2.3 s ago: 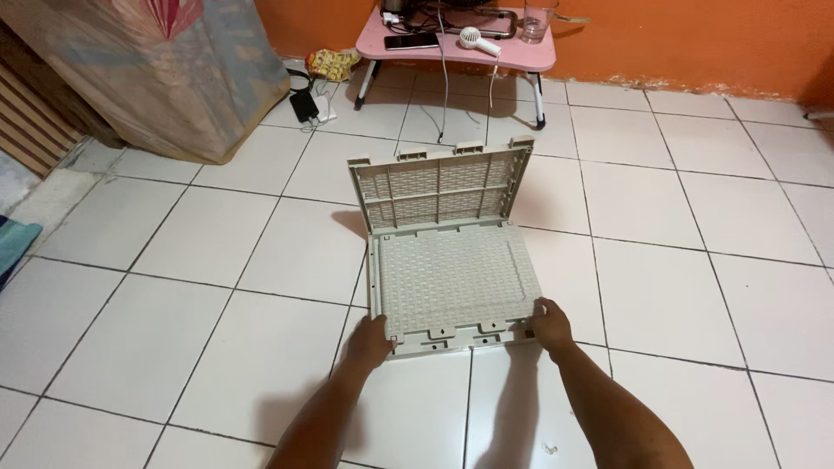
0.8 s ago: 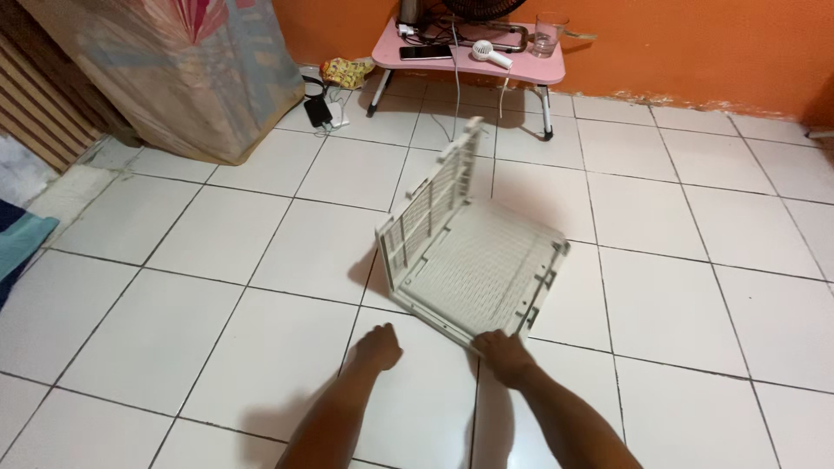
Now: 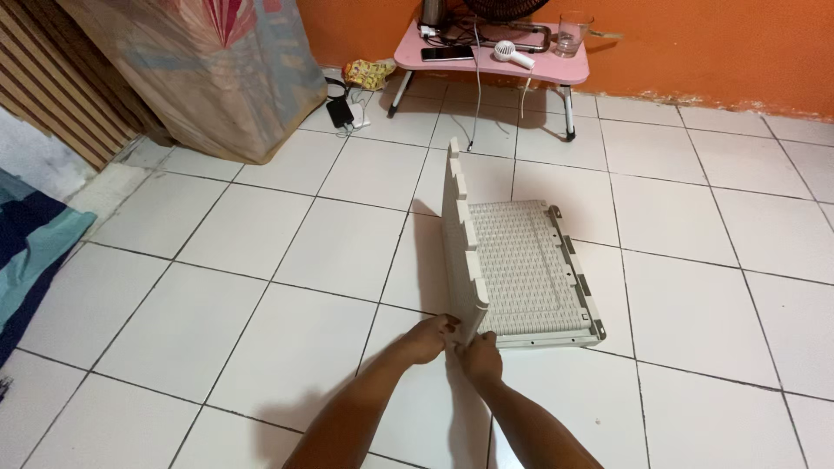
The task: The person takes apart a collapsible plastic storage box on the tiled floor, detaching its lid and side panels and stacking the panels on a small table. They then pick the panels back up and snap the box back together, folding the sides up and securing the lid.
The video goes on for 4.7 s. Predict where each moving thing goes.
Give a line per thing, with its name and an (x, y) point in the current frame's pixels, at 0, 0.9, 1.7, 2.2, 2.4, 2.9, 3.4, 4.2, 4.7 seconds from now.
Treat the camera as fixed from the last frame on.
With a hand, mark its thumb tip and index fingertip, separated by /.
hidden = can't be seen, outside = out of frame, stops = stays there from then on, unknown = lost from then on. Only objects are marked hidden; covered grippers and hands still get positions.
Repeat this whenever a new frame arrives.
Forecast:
white woven plastic side panel: (463, 248) (423, 287) (460, 303) (492, 302) (498, 303) (534, 276) (519, 223) (513, 215) (508, 211)
plastic box base with stacked panels: (524, 274) (452, 236) (457, 248) (456, 254) (459, 255) (424, 263) (418, 261) (414, 260) hidden
left hand: (440, 341)/(457, 323) (366, 307)/(349, 280) (395, 311)/(386, 294) (412, 334)/(407, 320) (419, 334)/(412, 326) (464, 325)/(456, 313) (467, 287)/(461, 272) (459, 274)/(456, 263) (452, 269)/(449, 256)
right hand: (456, 348)/(468, 344) (512, 340)/(511, 319) (536, 341)/(538, 328) (533, 322)/(552, 317) (516, 336)/(527, 332) (467, 342)/(473, 344) (465, 316)/(474, 308) (459, 306)/(472, 312) (455, 303)/(467, 311)

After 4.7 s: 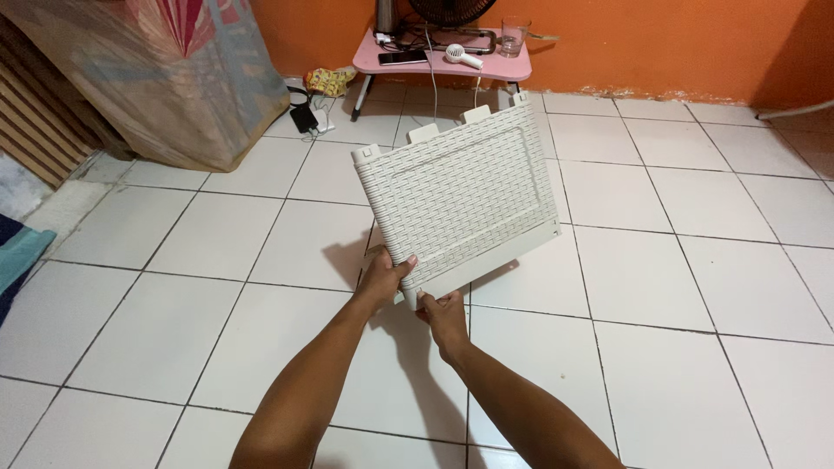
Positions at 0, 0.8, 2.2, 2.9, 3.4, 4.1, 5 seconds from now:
white woven plastic side panel: (461, 199) (456, 199) (407, 277) (400, 248) (394, 250) (403, 260) (402, 277)
plastic box base with stacked panels: hidden hidden (403, 227) hidden hidden hidden (410, 342)
left hand: (414, 257)/(412, 247) (408, 251)/(398, 232) (351, 292)/(329, 294) (332, 260)/(321, 273) (325, 262)/(317, 273) (337, 272)/(321, 279) (346, 304)/(322, 300)
right hand: (421, 290)/(433, 297) (417, 292)/(429, 297) (484, 301)/(492, 298) (487, 296)/(496, 264) (483, 295)/(489, 275) (497, 289)/(497, 275) (487, 298)/(484, 304)

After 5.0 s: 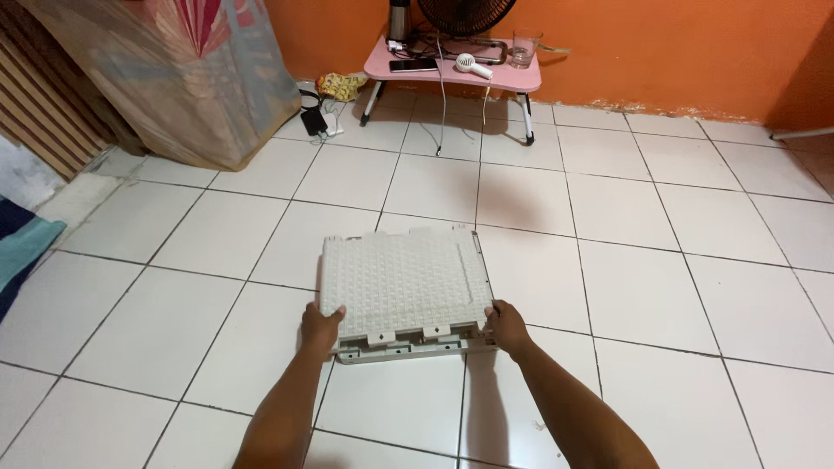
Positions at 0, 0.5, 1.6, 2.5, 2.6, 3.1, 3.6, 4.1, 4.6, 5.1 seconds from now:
white woven plastic side panel: (401, 284) (399, 294) (456, 309) (447, 323) (447, 320) (491, 285) outside hidden hidden hidden
plastic box base with stacked panels: (408, 348) (408, 348) (460, 317) (450, 333) (448, 329) (491, 295) (826, 118) hidden hidden hidden
left hand: (344, 309)/(320, 305) (350, 323)/(328, 307) (419, 356)/(417, 366) (388, 328)/(363, 336) (389, 319)/(367, 331) (423, 288)/(396, 280) (627, 133)/(559, 137) outside outside outside
right hand: (487, 308)/(484, 314) (472, 317)/(480, 306) (478, 367)/(478, 371) (495, 337)/(492, 362) (496, 335)/(495, 355) (546, 304)/(548, 321) outside unknown

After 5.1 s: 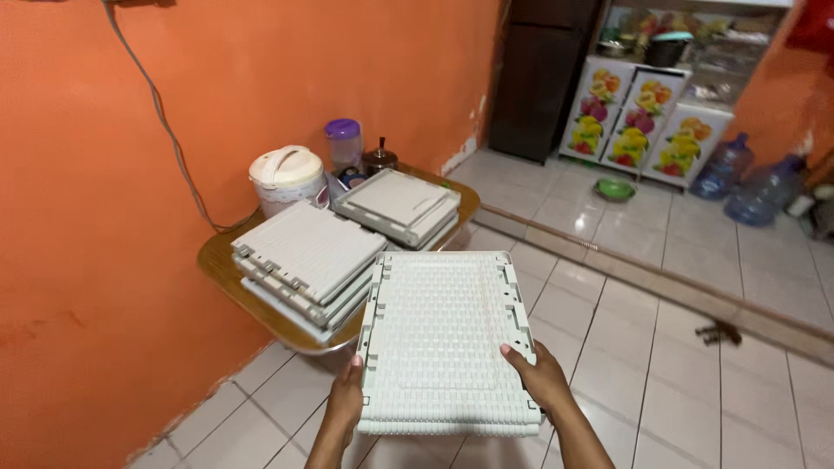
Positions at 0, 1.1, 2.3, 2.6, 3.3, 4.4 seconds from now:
white woven plastic side panel: (447, 336) (407, 182) (407, 182) (412, 176) stops
plastic box base with stacked panels: (448, 345) (410, 188) (410, 189) (414, 183) stops
left hand: (355, 360)/(366, 359) (373, 215)/(370, 223) (398, 213)/(377, 221) (408, 252)/(379, 257) (452, 212)/(414, 194) (425, 237)/(391, 224)
right hand: (504, 349)/(518, 346) (440, 177)/(444, 184) (435, 186)/(440, 176) (452, 219)/(456, 205) (452, 194)/(443, 176) (456, 197)/(448, 167)

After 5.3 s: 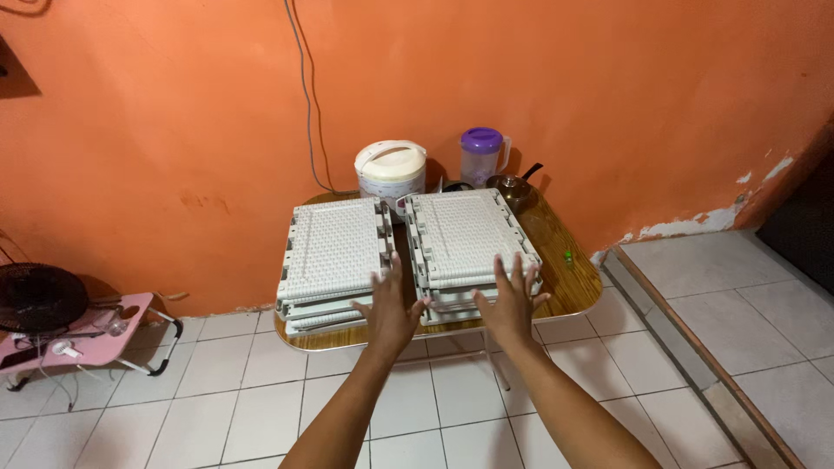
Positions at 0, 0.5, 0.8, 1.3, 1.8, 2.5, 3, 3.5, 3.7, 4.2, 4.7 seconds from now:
white woven plastic side panel: (468, 236) (468, 236) (468, 236) (465, 233) (465, 234) (462, 232) (411, 296) (272, 412) (189, 465) outside outside
plastic box base with stacked panels: (468, 245) (468, 245) (468, 245) (465, 242) (465, 243) (462, 242) (414, 307) (282, 420) outside outside outside
left hand: (424, 295)/(387, 252) (426, 281)/(423, 261) (447, 263)/(433, 243) (440, 250)/(414, 236) (436, 244)/(405, 246) (425, 236)/(408, 235) (364, 292)/(353, 280) (197, 418)/(208, 386) (112, 466)/(136, 424) outside outside
right hand: (476, 293)/(496, 259) (482, 275)/(489, 261) (481, 263)/(491, 249) (510, 246)/(523, 239) (507, 241)/(512, 254) (511, 245)/(531, 254) (472, 321)/(502, 332) (352, 442)/(419, 442) outside outside outside

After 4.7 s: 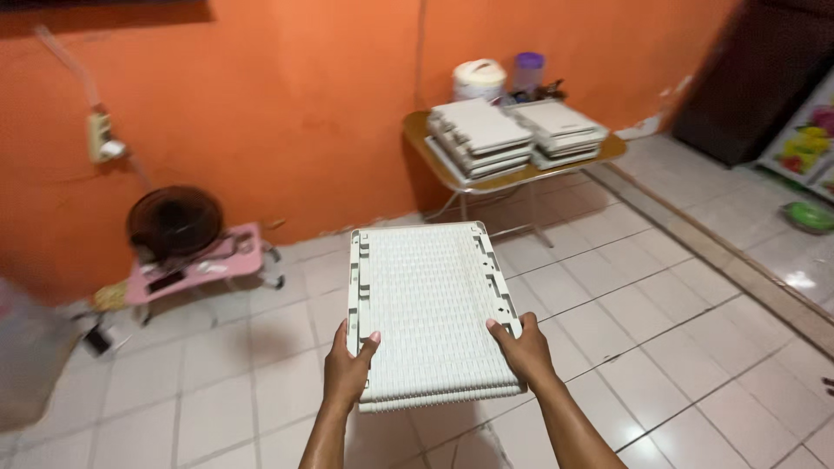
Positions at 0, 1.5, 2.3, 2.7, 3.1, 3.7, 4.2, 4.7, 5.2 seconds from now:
white woven plastic side panel: (429, 310) (175, 402) (224, 445) (228, 444) (230, 447) (225, 434) (209, 421) (206, 400) (205, 401)
plastic box base with stacked panels: (429, 319) (110, 413) outside (179, 466) outside stops
left hand: (378, 334)/(352, 317) (141, 443)/(115, 440) outside/(182, 467) outside/(187, 468) outside/(190, 468) (197, 460)/(187, 454) (155, 451)/(155, 434) (140, 452)/(142, 435) (140, 452)/(142, 435)
right hand: (489, 321)/(515, 321) (218, 400)/(244, 392) (252, 443)/(273, 435) (260, 448)/(280, 436) (263, 451)/(277, 433) (255, 440)/(261, 437) (249, 409)/(247, 408) (251, 401)/(249, 395) (249, 404)/(245, 399)

